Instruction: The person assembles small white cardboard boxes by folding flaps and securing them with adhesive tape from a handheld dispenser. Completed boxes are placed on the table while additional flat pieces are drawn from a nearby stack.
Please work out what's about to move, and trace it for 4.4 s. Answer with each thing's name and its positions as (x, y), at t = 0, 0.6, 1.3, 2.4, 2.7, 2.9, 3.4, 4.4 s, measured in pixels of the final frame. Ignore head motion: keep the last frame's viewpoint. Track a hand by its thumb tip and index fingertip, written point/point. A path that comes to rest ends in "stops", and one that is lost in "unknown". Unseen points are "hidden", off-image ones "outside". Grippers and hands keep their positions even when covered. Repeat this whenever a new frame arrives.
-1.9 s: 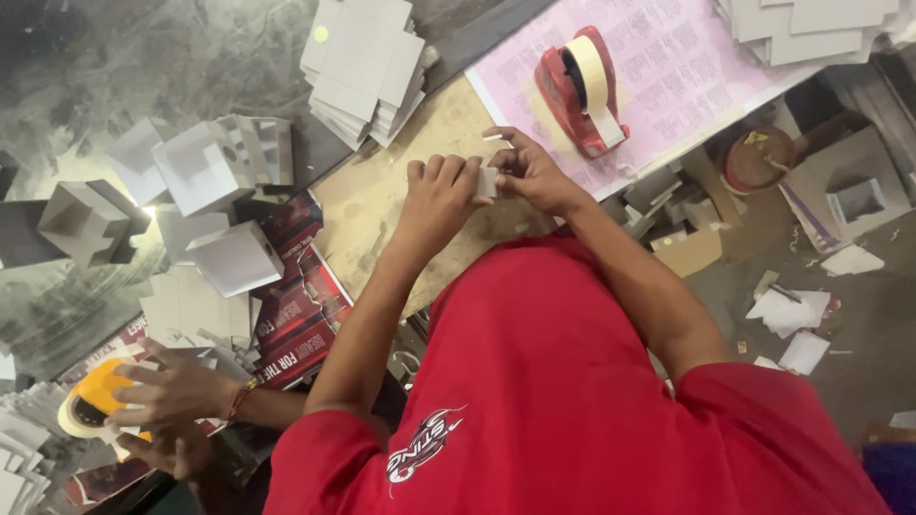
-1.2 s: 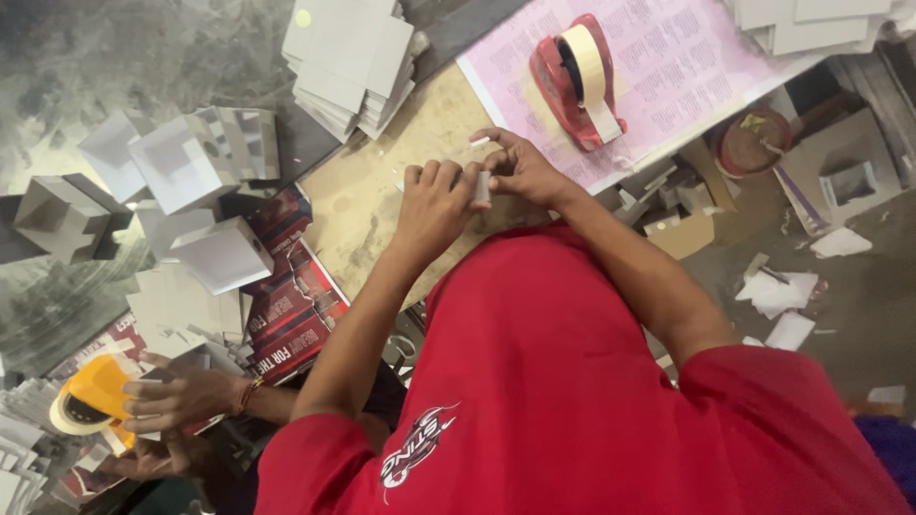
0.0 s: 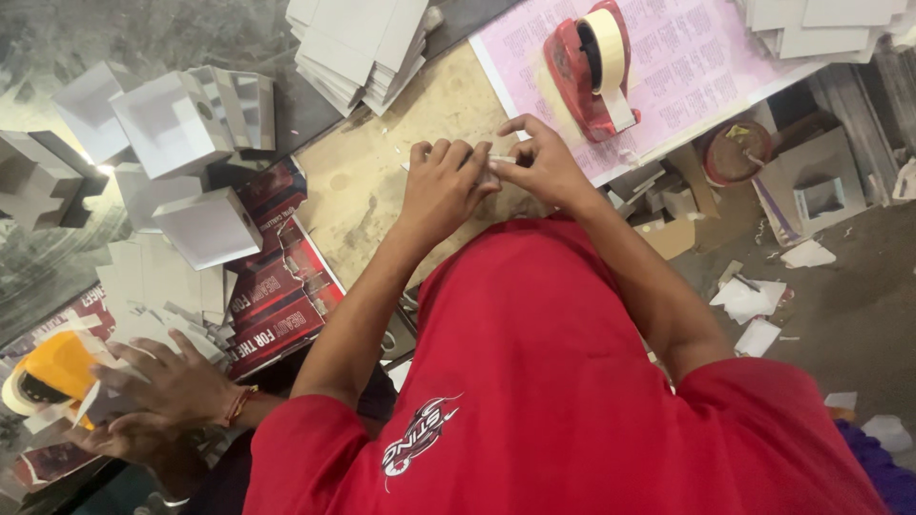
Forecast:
small white cardboard box: (479, 172) (481, 149) (483, 147) (480, 154) (475, 151) (448, 157) (451, 162) (491, 155)
left hand: (496, 186)/(486, 144) (496, 164)/(476, 123) (495, 163)/(475, 125) (501, 164)/(476, 143) (491, 161)/(465, 152) (456, 137)/(449, 149) (461, 189)/(470, 192) (505, 176)/(484, 135)
right hand: (495, 168)/(501, 139) (531, 151)/(544, 142) (634, 114)/(621, 106) (622, 139)/(653, 106) (679, 157)/(719, 129) (696, 163)/(780, 114) (491, 167)/(469, 104) (466, 173)/(465, 124)

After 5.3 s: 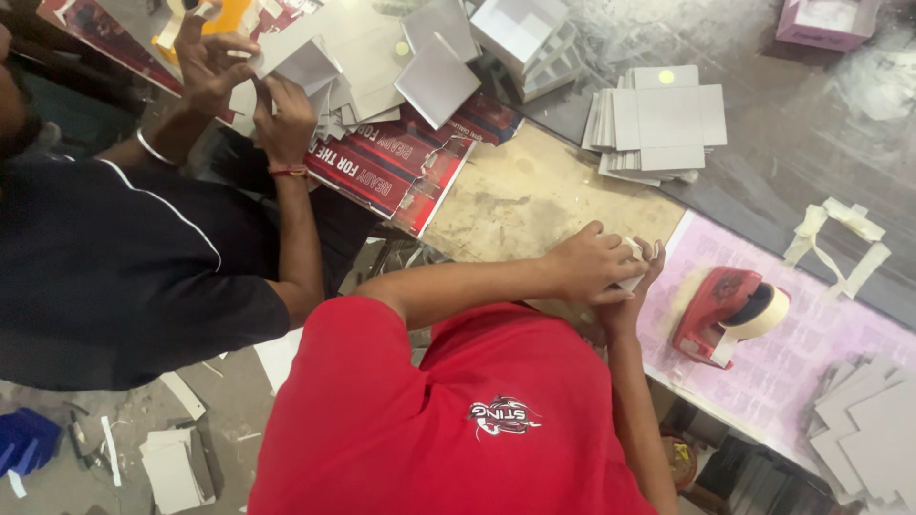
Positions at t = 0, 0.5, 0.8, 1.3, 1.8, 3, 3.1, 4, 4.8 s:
small white cardboard box: (625, 267) (628, 271) (621, 279) (606, 280) (605, 282) (604, 283) (604, 282) (604, 284) (599, 288)
left hand: (625, 300)/(640, 268) (625, 303)/(639, 271) (609, 294)/(634, 273) (597, 298)/(630, 271) (595, 303)/(629, 273) (599, 299)/(622, 273) (598, 299)/(622, 272) (601, 303)/(626, 278) (597, 302)/(628, 278)
right hand: (592, 263)/(631, 237) (597, 260)/(634, 241) (605, 276)/(645, 245) (579, 270)/(648, 254) (580, 276)/(642, 256) (639, 318)/(686, 312) (632, 313)/(684, 308) (617, 296)/(688, 275) (607, 287)/(625, 264)

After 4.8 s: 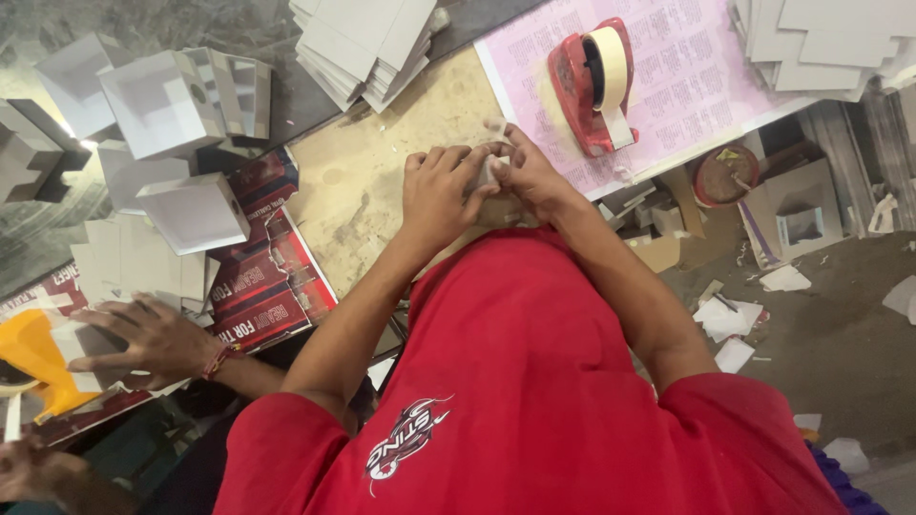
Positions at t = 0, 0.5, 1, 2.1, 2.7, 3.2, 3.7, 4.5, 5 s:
small white cardboard box: (484, 173) (483, 170) (453, 159) (476, 178) (480, 173) (478, 172) (478, 169) (466, 147) (441, 71)
left hand: (490, 189)/(486, 148) (491, 185)/(483, 148) (495, 202)/(481, 186) (488, 199)/(479, 158) (493, 192)/(485, 152) (491, 191)/(483, 151) (490, 191)/(481, 148) (485, 179)/(473, 142) (458, 148)/(467, 151)
right hand: (489, 164)/(486, 124) (500, 161)/(502, 137) (490, 126)/(479, 124) (487, 178)/(480, 138) (506, 147)/(505, 125) (495, 168)/(501, 103) (482, 169)/(469, 162) (505, 176)/(502, 127) (580, 157)/(601, 110)

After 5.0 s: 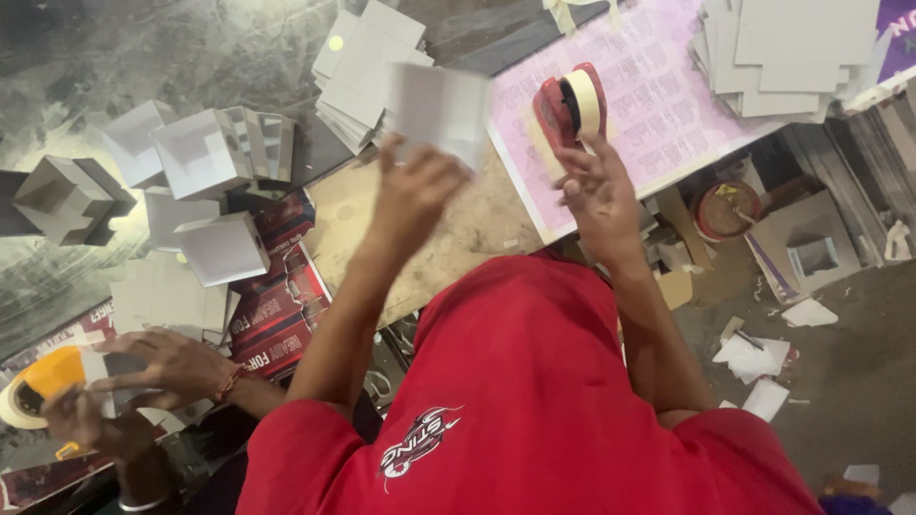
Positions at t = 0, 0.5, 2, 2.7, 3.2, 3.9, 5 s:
small white cardboard box: (438, 113) (676, 232) (606, 259) (631, 251) (696, 272) hidden hidden
small white cardboard box: (200, 153) (200, 153) (189, 136) (566, 191) (657, 254) hidden hidden
left hand: (456, 179)/(464, 181) (545, 214)/(547, 193) (257, 131)/(255, 137) (549, 287)/(544, 277) (622, 294)/(641, 293) (601, 290)/(616, 280) (403, 119)/(326, 62)
right hand: (568, 182)/(583, 139) (695, 242)/(663, 231) (609, 258)/(607, 252) (653, 274)/(638, 250) (724, 255)/(686, 241) (694, 256)/(662, 255) (413, 89)/(421, 53)

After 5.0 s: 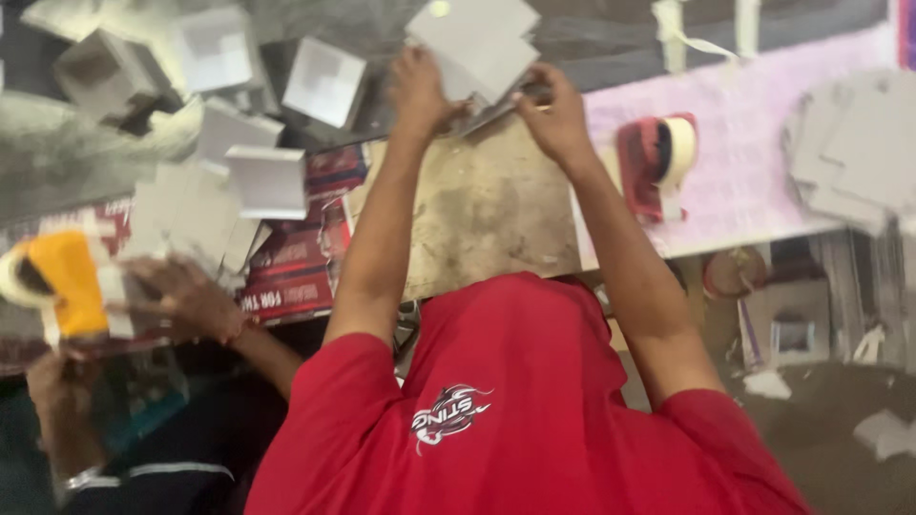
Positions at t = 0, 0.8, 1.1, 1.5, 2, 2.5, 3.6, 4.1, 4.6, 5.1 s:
white cardboard box blank with yellow dot: (474, 43) (520, 128) (529, 174) (547, 185) (555, 218) (516, 206) (545, 203) (563, 210) stops
left hand: (480, 108)/(422, 26) (495, 194)/(448, 107) (497, 188)/(503, 172) (516, 197)/(515, 184) (513, 210)/(535, 193) (514, 189)/(518, 187) (507, 212)/(533, 164) (558, 229)/(577, 188) stops
right hand: (506, 85)/(525, 51) (561, 121)/(563, 100) (571, 181)/(571, 165) (590, 188)/(605, 167) (572, 212)/(538, 193) (544, 245)/(536, 198) (567, 187)/(567, 181) (542, 207)/(569, 177) (658, 202)/(659, 207) (658, 216)/(656, 223)

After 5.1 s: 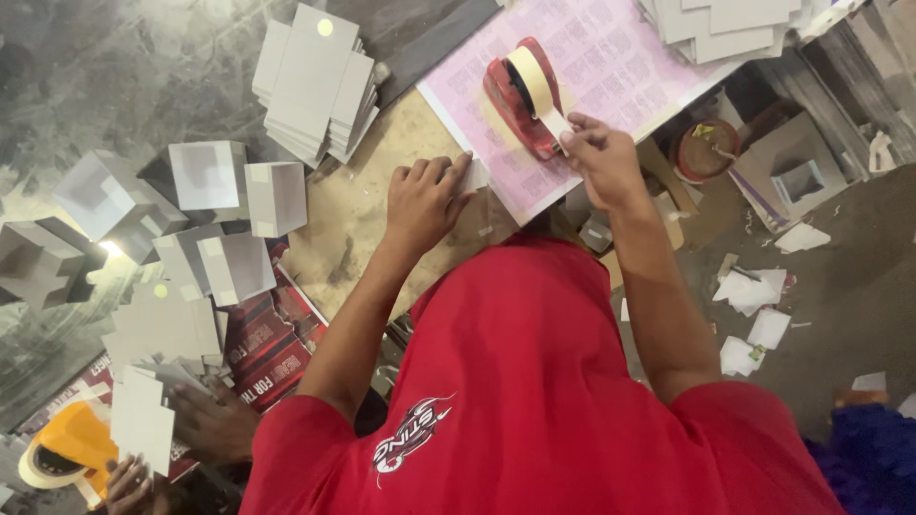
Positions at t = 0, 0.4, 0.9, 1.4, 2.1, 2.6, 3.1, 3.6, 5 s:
white cardboard box blank with yellow dot: (471, 175) (470, 174) (471, 175) (471, 172) (475, 176) (470, 176) (471, 177) (437, 170) (452, 199)
left hand: (472, 194)/(466, 152) (474, 196)/(468, 155) (473, 193)/(467, 151) (473, 191)/(465, 151) (476, 194)/(469, 154) (475, 193)/(467, 154) (473, 196)/(466, 156) (463, 221)/(449, 201) (459, 216)/(449, 190)
right hand: (565, 135)/(569, 142) (610, 150)/(618, 147) (553, 121)/(577, 85) (612, 158)/(637, 130) (493, 164)/(506, 103) (483, 173)/(492, 117) (476, 162)/(481, 131) (462, 169)/(465, 133) (472, 203)/(472, 152)

